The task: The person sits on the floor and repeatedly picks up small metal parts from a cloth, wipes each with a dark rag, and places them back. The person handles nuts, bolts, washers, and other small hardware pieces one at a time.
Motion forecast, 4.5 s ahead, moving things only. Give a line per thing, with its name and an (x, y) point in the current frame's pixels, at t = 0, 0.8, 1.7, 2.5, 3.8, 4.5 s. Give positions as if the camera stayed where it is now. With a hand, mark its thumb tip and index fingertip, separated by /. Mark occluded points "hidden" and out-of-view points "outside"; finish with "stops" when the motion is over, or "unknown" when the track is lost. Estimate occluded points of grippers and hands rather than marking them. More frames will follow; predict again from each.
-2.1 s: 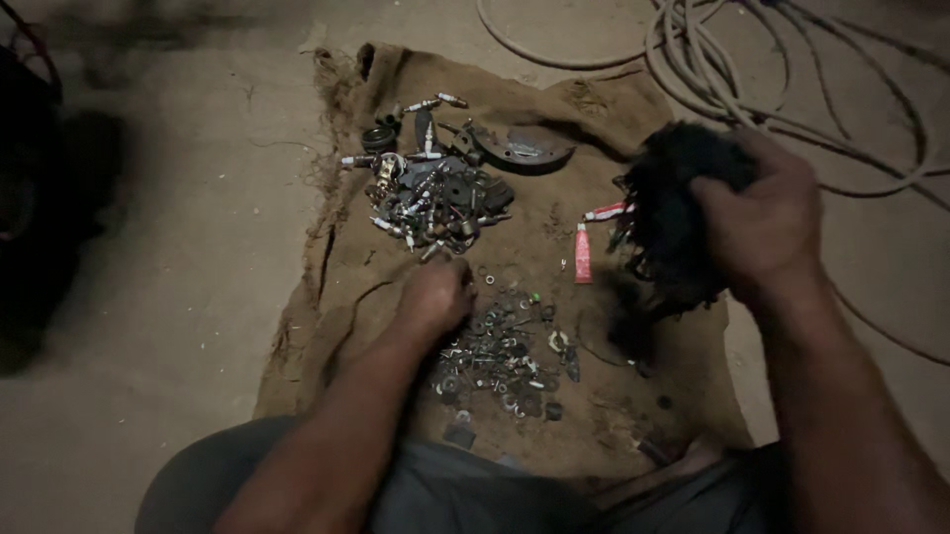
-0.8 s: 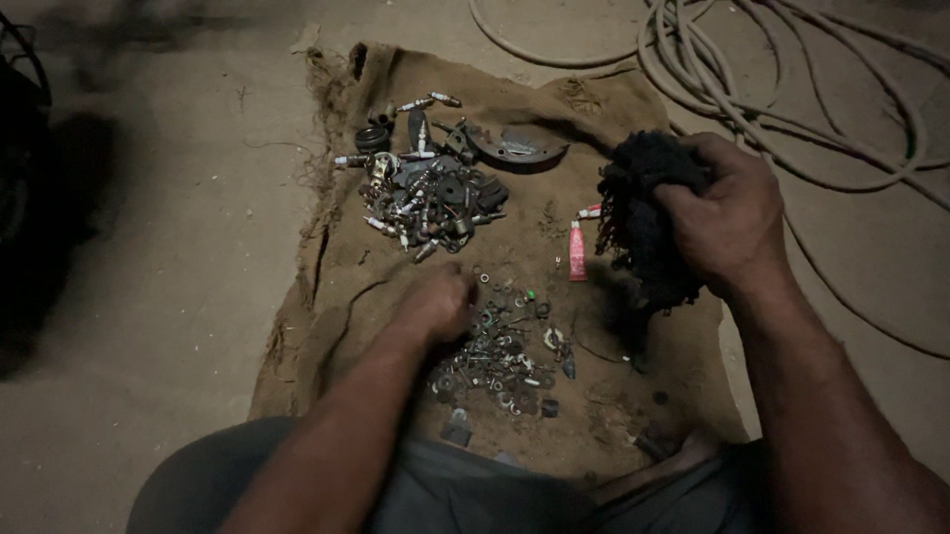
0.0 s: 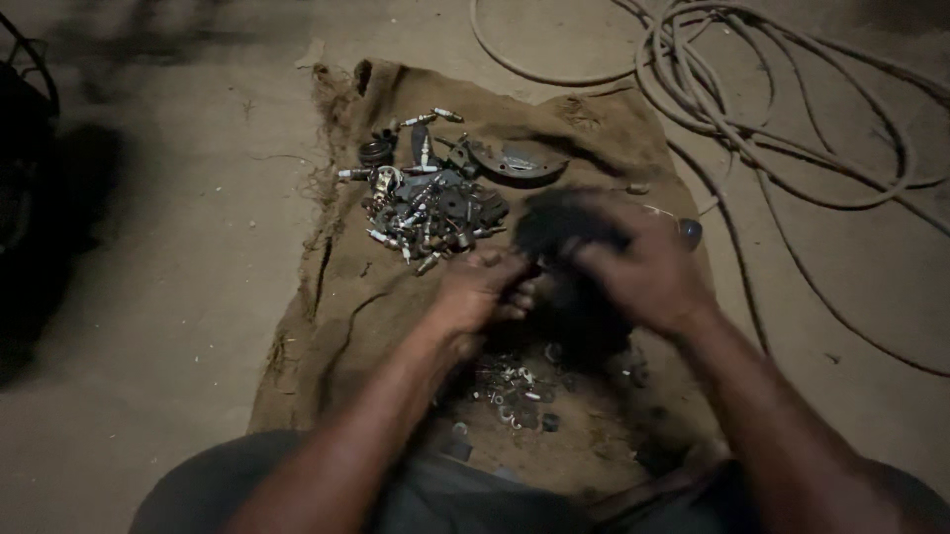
dark rag: (572, 267) (693, 208) (709, 195) (702, 198) (593, 276) (577, 275)
flat gray metal plate: (457, 444) (457, 444) (457, 444) hidden (496, 296) (531, 285)
left hand: (524, 259)/(531, 264) (440, 258)/(433, 249) (464, 397)/(445, 381) (481, 394)/(472, 377) (500, 314)/(496, 297) (520, 274)/(532, 284)
right hand: (586, 259)/(580, 208) (729, 189)/(727, 164) (744, 169)/(749, 152) (742, 171)/(739, 151) (607, 247)/(612, 207) (601, 246)/(609, 215)

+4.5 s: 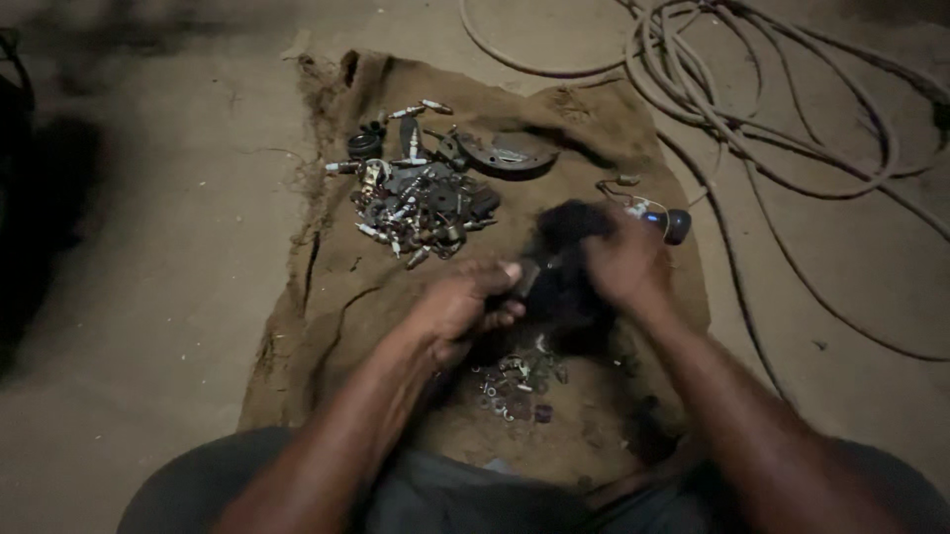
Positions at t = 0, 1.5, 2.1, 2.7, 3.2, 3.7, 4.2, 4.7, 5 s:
dark rag: (568, 267) (518, 275) (588, 270) (835, 181) (765, 191) (582, 264) (643, 227) (646, 207) (661, 205)
small shiny metal fastener: hidden hidden hidden hidden hidden (501, 292) (451, 228) hidden hidden
pile of small nuts and washers: (514, 380) (514, 380) (514, 380) (514, 380) (514, 380) (514, 380) (514, 380) (509, 355) (501, 354)
left hand: (512, 267)/(524, 277) (493, 271)/(503, 267) (523, 274)/(536, 255) (497, 272)/(496, 261) (534, 318)/(536, 300) (490, 290)/(496, 273) (457, 232)/(451, 221) (491, 334)/(464, 283) (552, 382)/(525, 310)
right hand: (592, 238)/(600, 206) (535, 285)/(522, 238) (587, 240)/(591, 202) (945, 95)/(895, 101) (878, 107)/(822, 115) (578, 231)/(576, 199) (653, 190)/(654, 165) (670, 171)/(675, 146) (687, 164)/(688, 140)

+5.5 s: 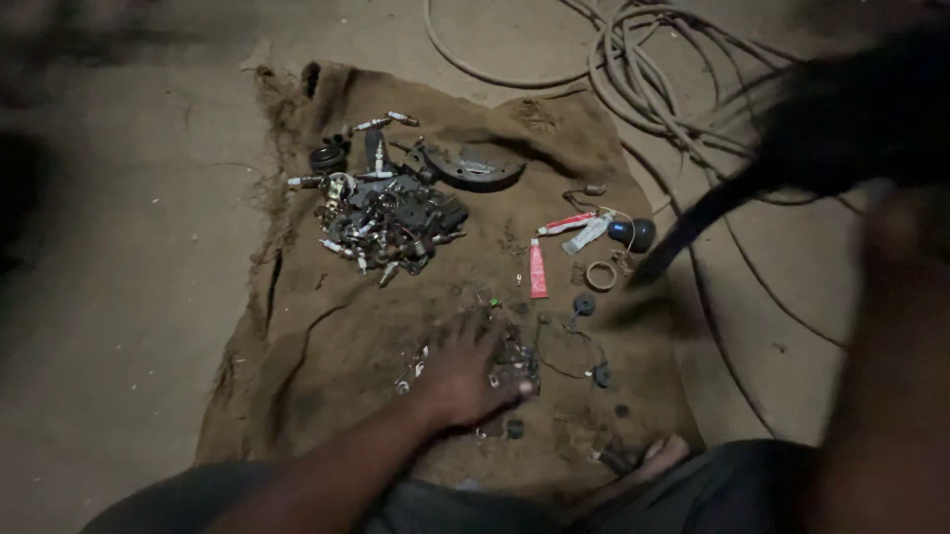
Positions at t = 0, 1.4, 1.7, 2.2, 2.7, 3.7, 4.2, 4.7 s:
dark rag: (853, 126) (816, 183) (826, 184) (825, 189) (789, 191) (753, 189) (711, 198) (459, 286)
pile of small nuts and washers: (475, 363) (470, 371) (486, 385) (485, 383) (473, 366) (489, 402) stops
left hand: (522, 386)/(497, 315) (540, 409)/(517, 328) (557, 335)/(518, 277) (468, 415)/(503, 368) (498, 474)/(527, 443) (473, 334)/(462, 321) (463, 338)/(456, 330) (452, 285)/(463, 294)
right hand: (921, 117)/(898, 100) (888, 147)/(868, 130) (896, 147)/(888, 129) (909, 146)/(880, 126) (875, 148)/(865, 115) (829, 143)/(812, 121) (751, 153)/(752, 130) (490, 303)/(485, 255)

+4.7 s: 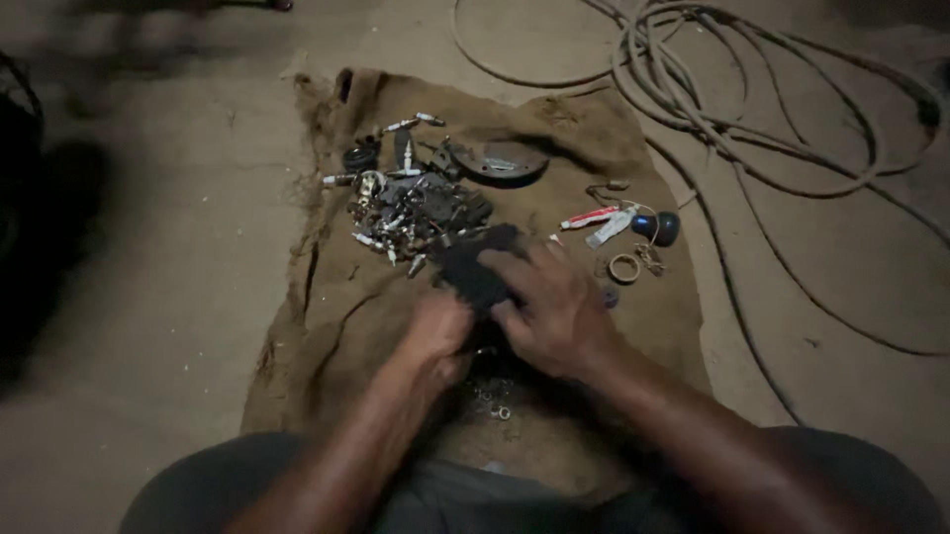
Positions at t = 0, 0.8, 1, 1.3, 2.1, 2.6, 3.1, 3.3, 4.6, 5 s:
dark rag: (482, 274) (509, 272) (510, 266) (522, 257) (596, 243) (643, 212) (624, 227) (574, 247) (573, 270) (526, 273)
thick metal ring nut: hidden hidden hidden (508, 281) (439, 237) (442, 226) stops
long thin bolt: hidden hidden hidden hidden hidden hidden (502, 260) (521, 273) (525, 274) (526, 267)
left hand: (476, 277)/(487, 287) (500, 285)/(511, 277) (500, 276)/(510, 272) (499, 272)/(514, 277) (428, 236)/(437, 235) (486, 314)/(475, 301) (493, 268)/(484, 275) (511, 269)/(504, 283) (513, 275)/(501, 272) (495, 271)/(489, 264)
right hand: (513, 290)/(507, 245) (528, 285)/(512, 245) (534, 274)/(522, 235) (543, 260)/(535, 221) (606, 224)/(600, 189) (669, 185)/(673, 153) (638, 206)/(632, 168) (601, 240)/(583, 203) (576, 240)/(574, 220) (552, 276)/(535, 235)

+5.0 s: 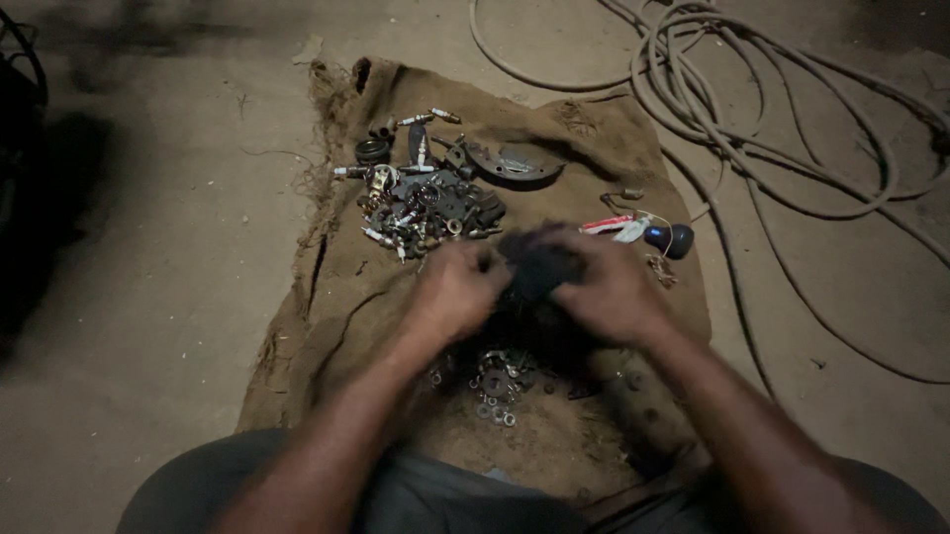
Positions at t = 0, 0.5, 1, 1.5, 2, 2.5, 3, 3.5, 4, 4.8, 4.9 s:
dark rag: (537, 279) (590, 263) (571, 287) (610, 261) (561, 284) (706, 213) (688, 220) (661, 224) (662, 225) (645, 235) (630, 230)
long thin bolt: (536, 273) (537, 264) (531, 287) (513, 261) (527, 258) hidden hidden hidden hidden hidden hidden
large dark washer: (496, 383) (496, 383) (496, 383) (496, 383) (496, 383) (496, 383) (496, 383) (496, 383) (496, 383) (510, 305) (505, 298)
left hand: (505, 275)/(499, 268) (517, 267)/(520, 282) (526, 285)/(534, 270) (500, 245)/(505, 247) (501, 254)/(509, 257) (448, 241)/(435, 229) (488, 316)/(491, 302) (486, 285)/(477, 280) (469, 295)/(466, 288) (510, 292)/(518, 282) (508, 277)/(525, 267)
right hand: (564, 284)/(549, 241) (615, 236)/(608, 186) (591, 253)/(579, 221) (623, 217)/(616, 198) (591, 252)/(601, 207) (739, 177)/(745, 155) (712, 185)/(714, 158) (681, 198)/(684, 174) (681, 201)/(683, 168) (672, 193)/(668, 162) (657, 197)/(652, 160)

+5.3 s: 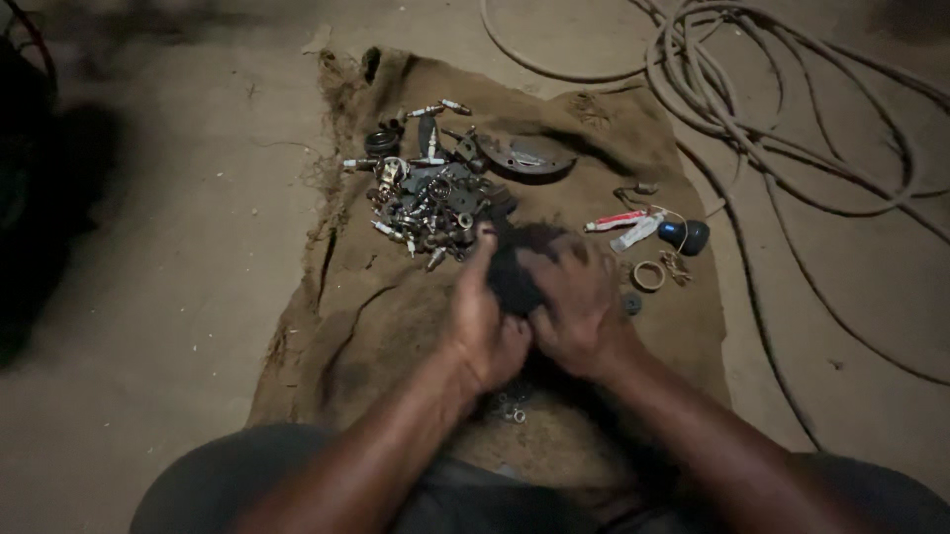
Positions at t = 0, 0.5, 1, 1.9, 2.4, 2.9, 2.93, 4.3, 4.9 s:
dark rag: (520, 270) (611, 268) (501, 287) (556, 266) (649, 215) (660, 205) (663, 203) (765, 190) (841, 200)
large dark washer: (519, 297) (525, 300) (530, 305) (540, 314) (422, 247) hidden hidden hidden hidden
left hand: (487, 226)/(539, 227) (504, 247)/(535, 261) (448, 226)/(532, 236) (522, 256)/(561, 271) (412, 208)/(418, 217) (478, 335)/(474, 320) (483, 343)/(478, 332) (563, 513)/(588, 503) (633, 435)/(635, 414)
right hand: (539, 298)/(531, 241) (617, 224)/(614, 200) (521, 320)/(516, 274) (576, 260)/(582, 222) (662, 184)/(671, 171) (680, 170)/(687, 150) (681, 168)/(690, 145) (802, 139)/(803, 127) (941, 127)/(910, 110)

